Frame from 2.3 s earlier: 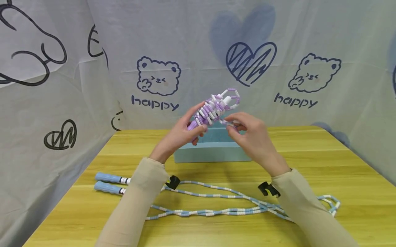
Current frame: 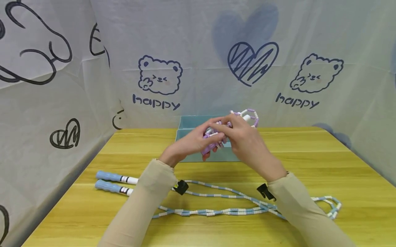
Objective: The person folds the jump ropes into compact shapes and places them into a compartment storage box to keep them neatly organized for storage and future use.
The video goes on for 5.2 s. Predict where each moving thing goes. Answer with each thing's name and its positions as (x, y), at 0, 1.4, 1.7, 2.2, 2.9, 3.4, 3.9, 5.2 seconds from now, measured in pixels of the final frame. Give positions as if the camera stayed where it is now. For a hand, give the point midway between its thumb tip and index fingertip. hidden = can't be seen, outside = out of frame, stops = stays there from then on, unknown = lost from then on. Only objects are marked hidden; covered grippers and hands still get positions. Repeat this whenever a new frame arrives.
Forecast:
purple and white beaded jump rope: (223, 130) (222, 116) (225, 116) (225, 118) (221, 120) (220, 119) (214, 121) (200, 120)
left hand: (222, 128) (216, 118) (218, 116) (218, 119) (218, 122) (216, 118) (211, 118) (197, 118)
right hand: (217, 129) (222, 123) (231, 117) (227, 113) (223, 117) (224, 115) (235, 115) (237, 129)

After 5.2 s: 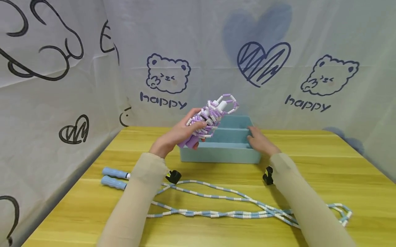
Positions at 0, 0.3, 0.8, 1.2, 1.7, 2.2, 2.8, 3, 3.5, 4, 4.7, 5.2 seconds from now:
purple and white beaded jump rope: (207, 121) (208, 120) (213, 113) (219, 111) (223, 115) (225, 117) (227, 125) (226, 125) (226, 127) (222, 127) stops
left hand: (205, 118) (205, 117) (208, 114) (213, 113) (218, 116) (220, 119) (219, 125) (218, 126) (218, 126) (217, 119) (210, 124) (191, 138)

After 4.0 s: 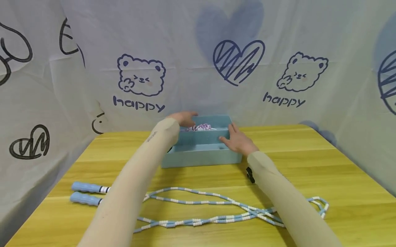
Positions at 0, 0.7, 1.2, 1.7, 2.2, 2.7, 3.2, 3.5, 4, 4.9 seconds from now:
blue and white beaded jump rope: (202, 209) (202, 209) (202, 209) (202, 209) (202, 209) (196, 209) (197, 207) (198, 205) (197, 194) (199, 140)
left hand: (197, 120) (187, 126) (167, 141) (163, 150) (150, 168) (133, 195) (130, 193) (136, 184) (143, 169) (153, 166)
right hand: (222, 130) (221, 131) (222, 129) (226, 123) (207, 144) (196, 190) (203, 196) (207, 196) (208, 186) (241, 124)

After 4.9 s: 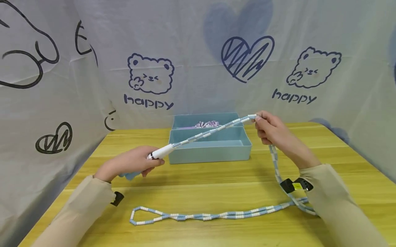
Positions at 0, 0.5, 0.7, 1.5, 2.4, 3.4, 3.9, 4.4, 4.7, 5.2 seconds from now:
blue and white beaded jump rope: (207, 137) (197, 124) (211, 130) (213, 147) (204, 133) (205, 147) (206, 148) (209, 145) (207, 142) (205, 150)
left hand: (163, 162) (191, 136) (208, 141) (207, 155) (198, 140) (198, 157) (199, 158) (202, 154) (202, 152) (200, 156)
right hand: (250, 121) (236, 125) (225, 132) (223, 140) (226, 135) (210, 170) (225, 174) (228, 155) (206, 167) (203, 160)

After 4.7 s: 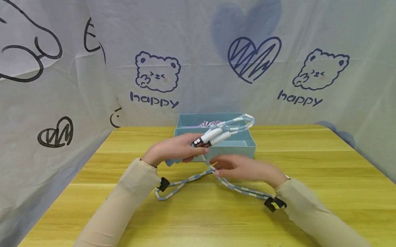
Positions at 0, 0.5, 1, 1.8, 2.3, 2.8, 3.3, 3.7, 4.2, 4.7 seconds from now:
blue and white beaded jump rope: (212, 140) (210, 149) (211, 161) (212, 151) (211, 151) (216, 152) (217, 152) (218, 154) (219, 147) (216, 134)
left hand: (206, 150) (205, 154) (211, 167) (201, 155) (203, 160) (205, 155) (205, 155) (205, 154) (205, 153) (203, 142)
right hand: (210, 165) (207, 158) (213, 162) (221, 153) (215, 153) (233, 138) (249, 123) (251, 122) (246, 128) (244, 137)

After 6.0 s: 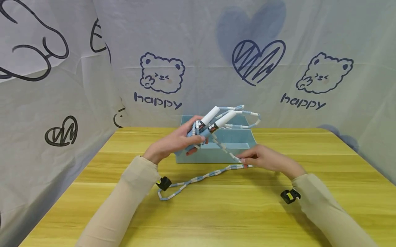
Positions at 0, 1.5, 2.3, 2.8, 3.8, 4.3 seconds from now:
blue and white beaded jump rope: (210, 127) (198, 121) (205, 133) (206, 131) stops
left hand: (206, 130) (190, 123) (197, 138) stops
right hand: (235, 159) (229, 170) (214, 156) (220, 144) (248, 130) (252, 122)

